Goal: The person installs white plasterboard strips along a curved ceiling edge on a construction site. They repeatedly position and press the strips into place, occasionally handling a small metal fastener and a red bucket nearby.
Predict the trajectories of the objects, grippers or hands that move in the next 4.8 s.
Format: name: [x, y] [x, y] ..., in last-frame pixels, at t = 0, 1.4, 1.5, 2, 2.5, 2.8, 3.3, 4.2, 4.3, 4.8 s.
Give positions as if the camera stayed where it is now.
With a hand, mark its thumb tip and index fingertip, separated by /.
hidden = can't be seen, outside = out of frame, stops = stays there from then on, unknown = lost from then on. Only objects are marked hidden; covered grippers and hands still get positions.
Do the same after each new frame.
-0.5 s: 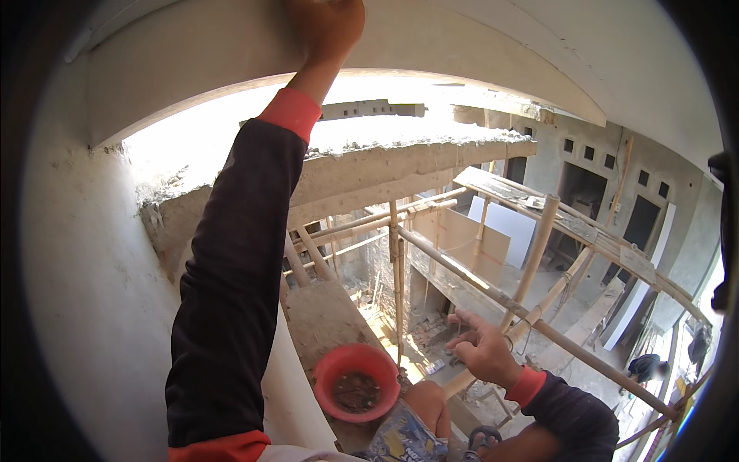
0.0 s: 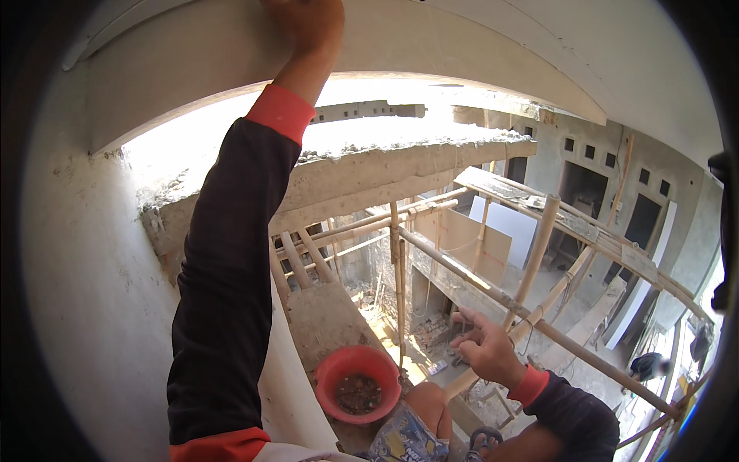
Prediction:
white plasterboard strip: [139, 14] outside outside hidden hidden hidden outside outside stops

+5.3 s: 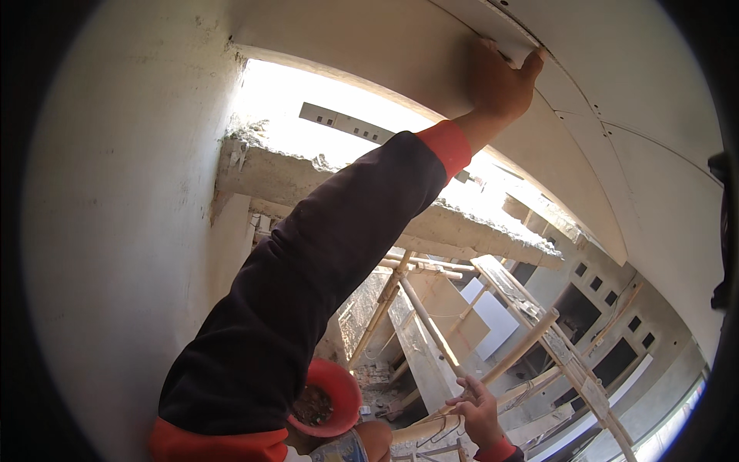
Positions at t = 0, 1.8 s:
right hand: [460, 406]/[466, 377] [490, 392]/[522, 367]

